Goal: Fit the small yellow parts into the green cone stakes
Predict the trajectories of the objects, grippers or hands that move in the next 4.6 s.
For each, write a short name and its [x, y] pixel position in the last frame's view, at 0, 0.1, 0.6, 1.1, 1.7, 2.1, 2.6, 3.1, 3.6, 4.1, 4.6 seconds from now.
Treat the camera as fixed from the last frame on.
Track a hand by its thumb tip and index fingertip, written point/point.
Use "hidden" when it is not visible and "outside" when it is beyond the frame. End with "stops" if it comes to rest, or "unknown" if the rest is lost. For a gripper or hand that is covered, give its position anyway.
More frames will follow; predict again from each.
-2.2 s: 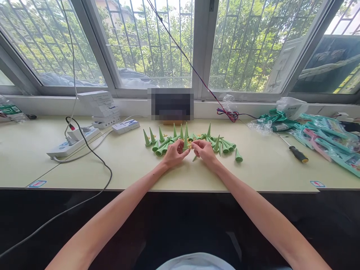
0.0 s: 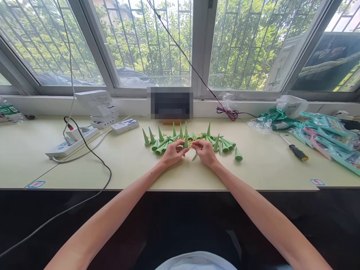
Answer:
right hand: [192, 145]/[191, 146] [192, 145]/[191, 146] [192, 144]/[192, 148] [192, 145]/[192, 148] [192, 146]/[192, 148] [193, 146]/[193, 150] stops

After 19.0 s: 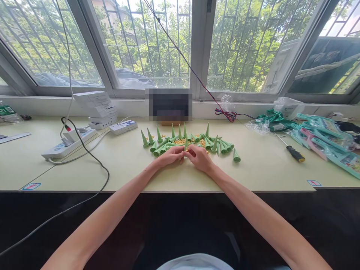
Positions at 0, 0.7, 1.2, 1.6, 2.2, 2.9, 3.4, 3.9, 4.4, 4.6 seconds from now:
green cone stake: [186, 146] [186, 145] [186, 146] [186, 146] [185, 145] [186, 146] [183, 147] [186, 154] [186, 158] [186, 157]
small yellow plastic part: [186, 152] hidden hidden hidden [187, 153] [189, 150] [189, 147] [191, 155] [191, 160] [191, 160]
left hand: [188, 153]/[190, 156] [187, 155]/[189, 154] [187, 155]/[189, 154] [187, 155]/[188, 155] [188, 155]/[188, 157] [188, 152]/[190, 149] [190, 152]/[186, 149] [189, 156]/[187, 142] [190, 155]/[189, 154] [188, 150]/[186, 152]
right hand: [184, 153]/[189, 156] [186, 152]/[189, 157] [187, 152]/[189, 157] [186, 152]/[189, 158] [185, 152]/[189, 156] [195, 143]/[196, 152] [197, 143]/[196, 148] [197, 150]/[194, 147] stops

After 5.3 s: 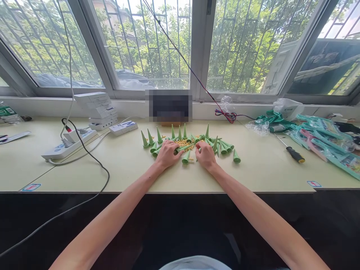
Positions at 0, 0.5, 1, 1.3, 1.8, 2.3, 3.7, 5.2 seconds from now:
green cone stake: [186, 157] [186, 157] [186, 157] [186, 157] [186, 157] [186, 157] [185, 159] [179, 152]
small yellow plastic part: [191, 160] [191, 160] [191, 160] [191, 160] [191, 160] [191, 160] hidden [187, 149]
small yellow plastic part: hidden hidden hidden hidden [182, 141] [193, 144] [194, 145] [191, 147]
left hand: [184, 151]/[181, 149] [184, 151]/[180, 153] [181, 149]/[181, 151] [181, 148]/[181, 151] [183, 150]/[183, 153] [187, 154]/[184, 159] [190, 159]/[190, 161] [186, 151]/[188, 147]
right hand: [198, 148]/[195, 148] [191, 143]/[187, 143] [186, 145]/[183, 147] [186, 147]/[183, 149] [183, 138]/[182, 140] [196, 143]/[193, 144] [196, 145]/[194, 147] [194, 147]/[192, 148]

